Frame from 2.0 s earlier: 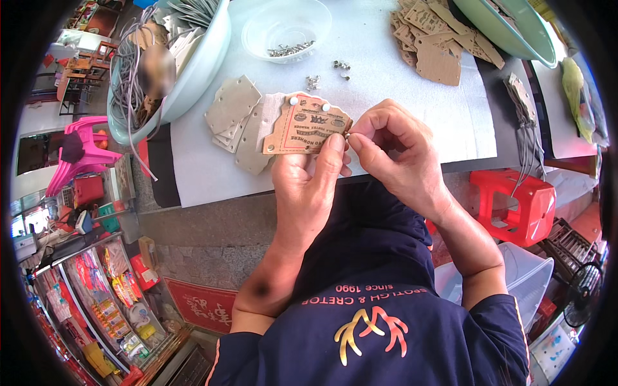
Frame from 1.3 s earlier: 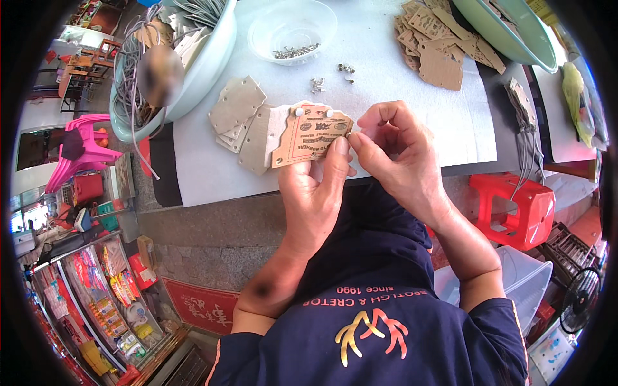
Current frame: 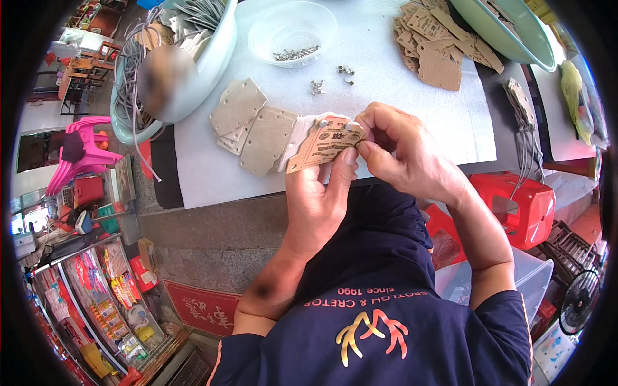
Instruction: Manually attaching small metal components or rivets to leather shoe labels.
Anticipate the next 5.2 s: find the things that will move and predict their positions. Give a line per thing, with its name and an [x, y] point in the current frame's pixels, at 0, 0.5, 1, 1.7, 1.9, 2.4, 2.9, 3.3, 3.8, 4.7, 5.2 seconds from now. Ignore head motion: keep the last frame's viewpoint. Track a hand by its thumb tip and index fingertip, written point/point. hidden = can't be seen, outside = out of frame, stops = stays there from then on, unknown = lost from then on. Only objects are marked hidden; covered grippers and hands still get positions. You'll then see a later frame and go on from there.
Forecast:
brown printed label with rivets and backing: [323, 143] [304, 127] [324, 132] [437, 31] outside hidden hidden hidden hidden hidden hidden
small metal rivet: [358, 144] [344, 140] hidden hidden hidden hidden hidden hidden hidden hidden hidden
brown printed leather label: hidden hidden hidden hidden hidden hidden hidden hidden [431, 53] [266, 218] [258, 213]
left hand: [350, 154]/[350, 133] [335, 146]/[335, 131] [353, 147]/[350, 138] [378, 155]/[371, 126] [373, 164]/[371, 145] [368, 165]/[369, 149] [366, 152]/[368, 139] [365, 150]/[369, 139] [358, 147]/[364, 137] [257, 223]/[268, 201] [249, 218]/[261, 198]
right hand: [364, 147]/[368, 140] [363, 125]/[350, 135] [370, 143]/[366, 141] [468, 71]/[457, 74] [514, 32]/[491, 24] [452, 37]/[461, 43] [453, 32]/[462, 40] [455, 35]/[464, 43] [456, 52]/[447, 69] [267, 119]/[268, 103] [251, 115]/[235, 87]

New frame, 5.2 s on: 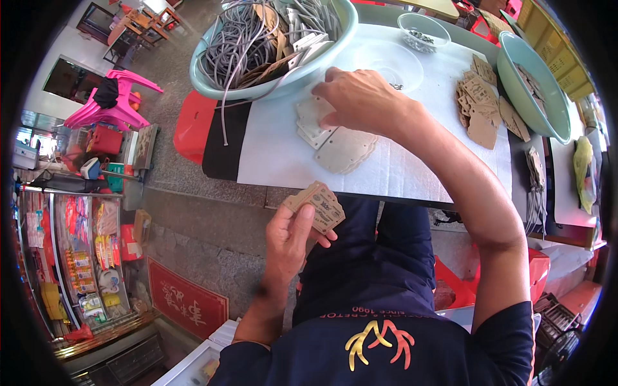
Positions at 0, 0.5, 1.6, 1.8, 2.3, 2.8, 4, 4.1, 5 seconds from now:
brown printed leather label: [316, 206] [308, 199] [391, 167] [376, 140] [421, 188] [423, 159] [436, 156] [434, 157] [423, 159]
pale grey backing piece with holes: [315, 109] [323, 108] [420, 167] [417, 166] [427, 196] [431, 173] [433, 156] [431, 157] [423, 160]
left hand: [308, 207]/[320, 194] [301, 200]/[312, 187] [388, 168]/[373, 138] [364, 148]/[358, 123] [417, 166]/[437, 159] [430, 151]/[446, 131] [413, 154]/[417, 139] [413, 152]/[417, 138] unknown
right hand: [332, 121]/[323, 93] [340, 111]/[339, 96] [437, 161]/[422, 161] [439, 159]/[423, 160] [438, 161]/[417, 157] [438, 162]/[434, 156] [457, 157]/[462, 150] [456, 157]/[459, 151] [455, 154]/[452, 156]

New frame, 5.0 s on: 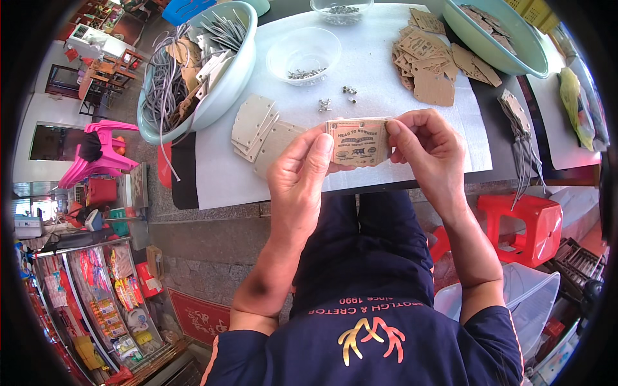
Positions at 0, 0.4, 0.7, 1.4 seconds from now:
brown printed leather label: [358, 142] [355, 146] [354, 149] [348, 126]
pale grey backing piece with holes: [356, 144] [354, 147] [358, 153] [342, 130]
right hand: [394, 125]/[394, 128] [388, 131]/[392, 132] [373, 136]/[374, 128] [375, 131]/[366, 137]

